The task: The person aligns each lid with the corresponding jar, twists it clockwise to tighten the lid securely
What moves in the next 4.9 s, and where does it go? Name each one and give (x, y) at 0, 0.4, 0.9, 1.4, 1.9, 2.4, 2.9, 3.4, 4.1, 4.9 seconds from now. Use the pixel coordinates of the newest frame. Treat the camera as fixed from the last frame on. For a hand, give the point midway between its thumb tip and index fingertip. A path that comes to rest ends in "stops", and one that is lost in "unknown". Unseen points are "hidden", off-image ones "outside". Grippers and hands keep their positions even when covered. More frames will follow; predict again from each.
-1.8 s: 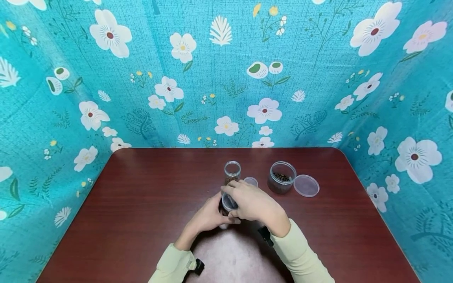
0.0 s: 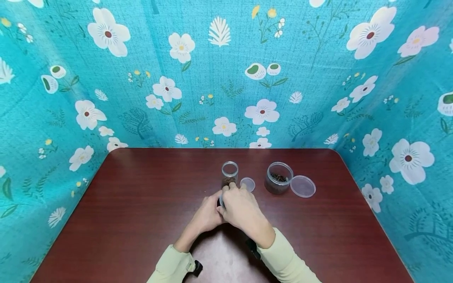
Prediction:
medium clear jar with brown contents: (219, 206) (223, 208) (230, 212) (230, 212) (230, 212) (229, 212) (223, 208) (212, 200) (200, 190) (194, 184)
medium translucent lid: (222, 200) (228, 199) (230, 199) (229, 200) (230, 200) (229, 200) (223, 195) (212, 188) (199, 179) (192, 172)
left hand: (233, 208) (238, 206) (232, 206) (231, 207) (231, 206) (231, 205) (225, 201) (214, 194) (201, 184) (194, 178)
right hand: (226, 201) (227, 198) (239, 203) (237, 207) (236, 209) (234, 210) (228, 206) (217, 199) (206, 186) (200, 179)

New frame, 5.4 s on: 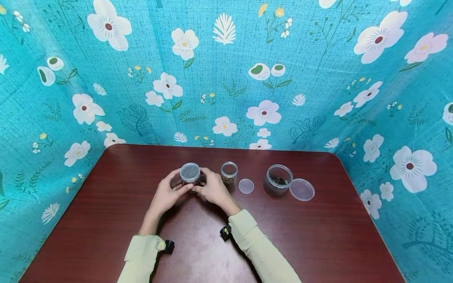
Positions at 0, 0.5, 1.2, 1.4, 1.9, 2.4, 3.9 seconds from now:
left hand: (191, 177) (192, 177) (191, 177) (191, 177) (190, 177) (185, 174) (214, 175)
right hand: (198, 179) (198, 179) (198, 180) (198, 180) (199, 180) (202, 187) (243, 190)

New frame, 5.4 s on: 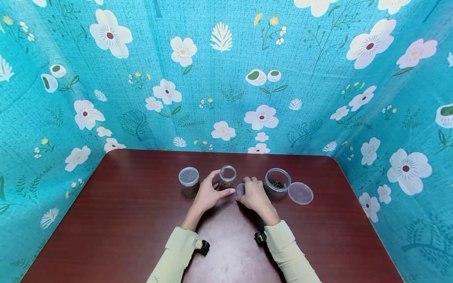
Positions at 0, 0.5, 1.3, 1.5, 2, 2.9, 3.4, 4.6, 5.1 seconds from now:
narrow clear jar with brown contents: (227, 180) (227, 180) (227, 180) (227, 180) (227, 184) (230, 199) (229, 205) stops
small translucent lid: (242, 189) (241, 189) (241, 190) (241, 191) (241, 194) (248, 208) stops
left hand: (232, 180) (234, 181) (234, 181) (234, 181) (235, 184) (239, 200) (238, 206) stops
right hand: (244, 189) (243, 191) (245, 192) (244, 194) (244, 197) (252, 211) stops

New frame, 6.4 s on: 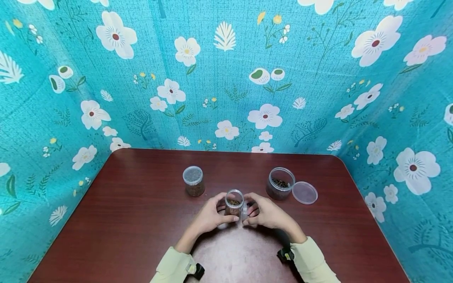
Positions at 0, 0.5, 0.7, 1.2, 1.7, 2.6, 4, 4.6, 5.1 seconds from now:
small translucent lid: (245, 211) (245, 211) (245, 210) (248, 203) (251, 189) (239, 197) stops
right hand: (246, 211) (246, 211) (244, 212) (250, 203) (250, 190) (238, 200) stops

